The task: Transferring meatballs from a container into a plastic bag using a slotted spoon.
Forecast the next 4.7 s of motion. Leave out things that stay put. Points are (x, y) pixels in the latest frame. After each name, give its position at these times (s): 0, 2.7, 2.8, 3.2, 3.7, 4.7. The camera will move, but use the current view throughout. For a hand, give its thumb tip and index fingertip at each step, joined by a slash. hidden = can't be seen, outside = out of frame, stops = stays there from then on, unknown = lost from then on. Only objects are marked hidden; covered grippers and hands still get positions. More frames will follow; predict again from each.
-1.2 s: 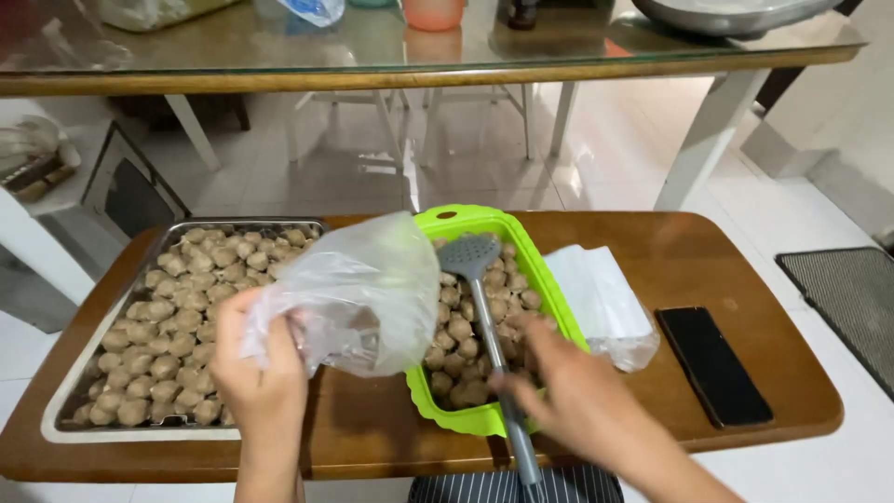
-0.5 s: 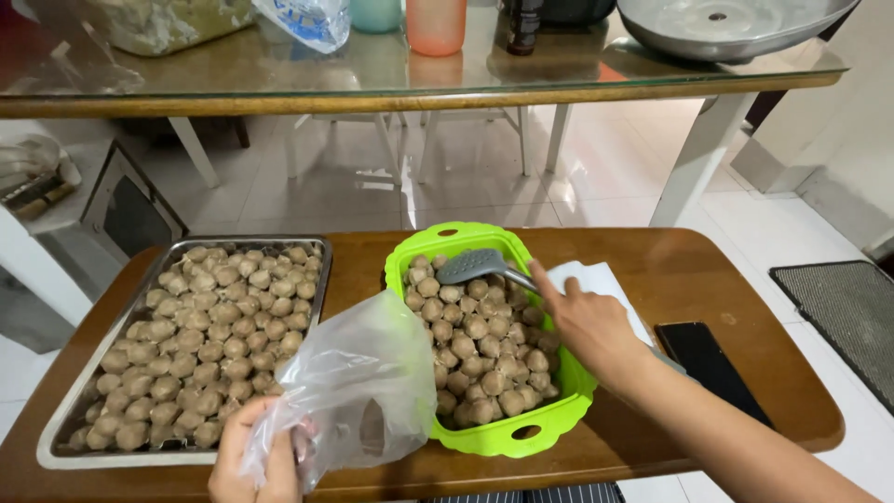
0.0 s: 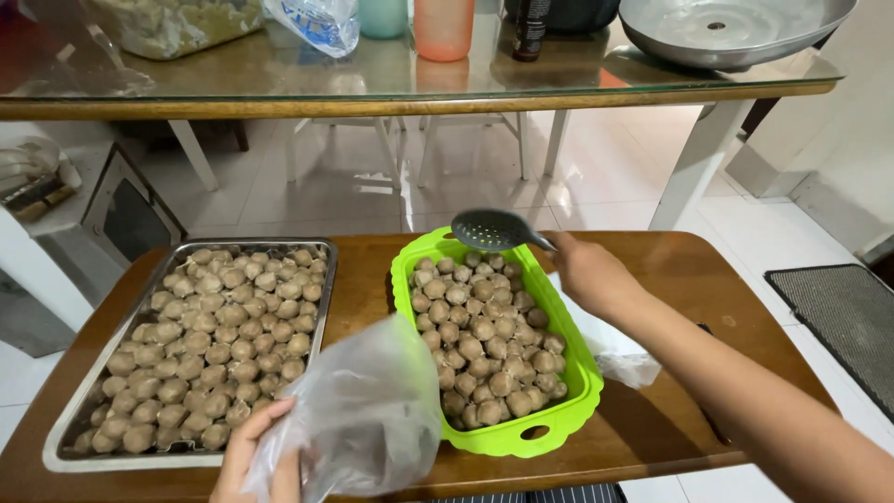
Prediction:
clear plastic bag: (360, 412) hidden hidden outside outside outside
gray slotted spoon: (566, 256) (568, 328) (570, 327) (557, 301) (564, 333) (562, 344)
green basket of meatballs: (492, 340) (455, 359) (444, 358) (447, 368) stops
right hand: (553, 259)/(544, 237) (554, 298)/(551, 292) (555, 295)/(554, 287) (541, 300)/(539, 281) (537, 315)/(544, 312) (524, 324)/(525, 334)

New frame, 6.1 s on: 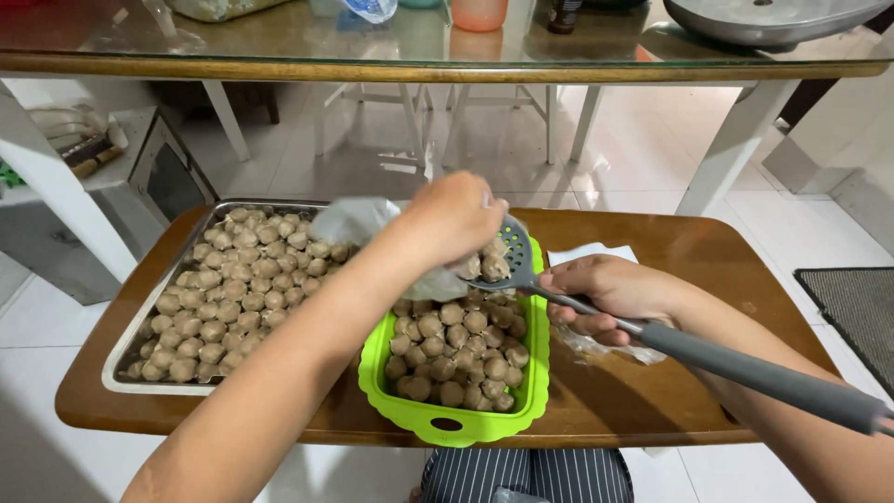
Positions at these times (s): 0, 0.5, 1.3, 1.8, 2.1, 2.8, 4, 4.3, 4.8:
clear plastic bag: (366, 235) (475, 236) (425, 247) (426, 249) (426, 244) (449, 244) (467, 277) (466, 285) (460, 278)
gray slotted spoon: (615, 321) (596, 286) (783, 367) (773, 358) (782, 364) (699, 315) (520, 280) (490, 289) (478, 283)
left hand: (501, 210)/(490, 220) (471, 177)/(473, 157) (380, 175)/(391, 165) (381, 179)/(389, 170) (385, 177)/(394, 167) (423, 175)/(433, 162) (476, 204)/(463, 243) (462, 212)/(455, 234) (455, 212)/(452, 228)
right hand: (545, 284)/(548, 303) (551, 254)/(547, 246) (717, 361)/(758, 340) (720, 353)/(761, 333) (725, 360)/(769, 340) (649, 303)/(653, 287) (509, 267)/(499, 269) (589, 280)/(582, 256) (676, 352)/(691, 309)

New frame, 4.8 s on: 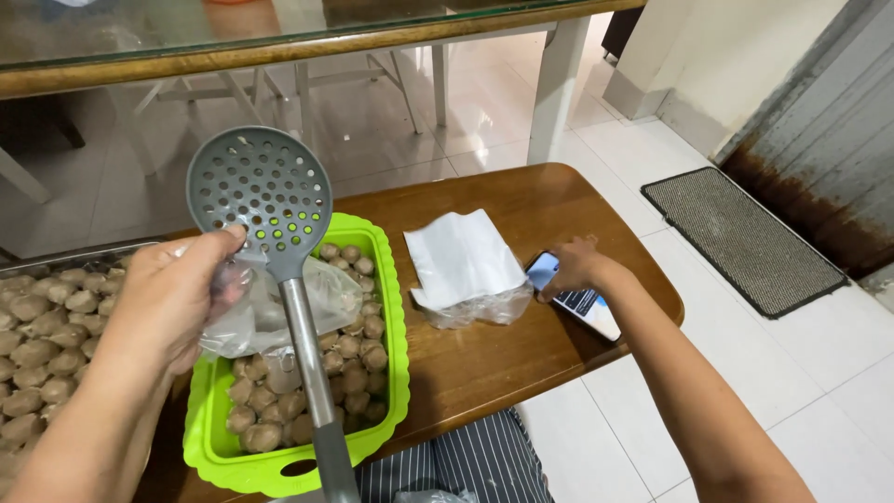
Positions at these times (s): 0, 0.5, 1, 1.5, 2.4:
clear plastic bag: (272, 307) (276, 309) (300, 316) (282, 292) (230, 223)
gray slotted spoon: (298, 307) (303, 313) (340, 320) (414, 255) (367, 133)
left hand: (242, 235)/(244, 254) (249, 232)/(244, 262) (283, 237)/(289, 259) (297, 260)/(280, 248) (83, 128)/(127, 118)
right hand: (540, 303)/(548, 258) (623, 316)/(548, 309) (456, 352)/(432, 317) (377, 282)/(389, 265) (343, 154)/(339, 120)

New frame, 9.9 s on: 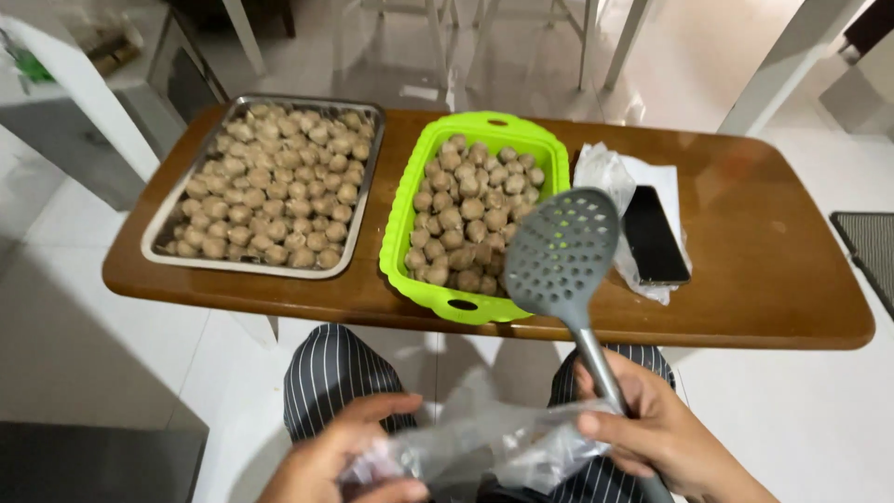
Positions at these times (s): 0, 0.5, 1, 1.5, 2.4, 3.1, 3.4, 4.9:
clear plastic bag: (482, 444) (507, 374) (447, 162) (448, 212) (441, 214) (404, 200) (405, 207) (393, 203)
gray slotted spoon: (594, 356) (657, 238) (574, 125) (563, 144) (569, 131) (595, 180) (596, 200) (614, 208)
small clump of brown meatballs: (508, 432) (501, 413) (470, 297) (448, 215) hidden (421, 182) (422, 189) (410, 188)
left hand: (418, 496)/(416, 433) (413, 303)/(434, 350) (369, 119)/(374, 115) (405, 217)/(422, 217) (381, 213)/(395, 224) (320, 171)/(351, 166) (319, 173)/(345, 168) (309, 168)/(346, 165)
right hand: (571, 424)/(586, 397) (614, 342)/(634, 296) (546, 187)/(549, 128) (511, 215)/(544, 174) (576, 162)/(549, 177) (602, 198)/(588, 168) (587, 211)/(580, 189) (578, 192)/(565, 211)

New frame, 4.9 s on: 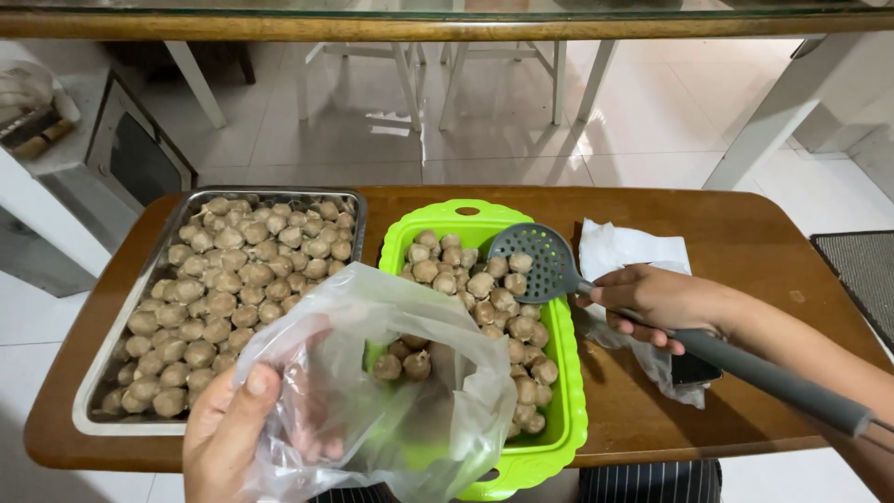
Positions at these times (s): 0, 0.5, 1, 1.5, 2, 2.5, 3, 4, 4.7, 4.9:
clear plastic bag: (384, 384) (384, 382) (426, 332) (456, 428) (436, 433) (436, 443) (416, 277) (437, 289) (413, 309) (411, 295)
gray slotted spoon: (636, 314) (622, 333) (642, 330) (649, 338) (639, 341) (636, 340) (642, 333) (693, 276) (567, 321) (584, 314)
small clump of brown meatballs: (404, 359) (405, 357) (422, 364) (442, 397) (462, 429) (458, 438) hidden hidden hidden hidden
small clump of brown meatballs: (503, 275) (493, 278) (506, 254) (513, 272) (508, 278) (505, 278) (516, 256) (546, 200) hidden hidden
left hand: (267, 374)/(317, 330) (272, 360)/(312, 332) (350, 278)/(378, 250) (429, 501)/(443, 462) (375, 497)/(376, 453) (380, 499)/(389, 459) (315, 176)/(378, 177) (383, 243)/(406, 243) (349, 216)/(385, 193) (324, 218)/(363, 213)
right hand: (592, 298)/(576, 312) (571, 310)/(556, 328) (591, 295)/(563, 310) (607, 310)/(570, 326) (602, 312)/(565, 329) (603, 314)/(566, 327) (603, 304)/(568, 320) (666, 250)/(620, 264) (509, 306)/(495, 309) (538, 293)/(547, 298)

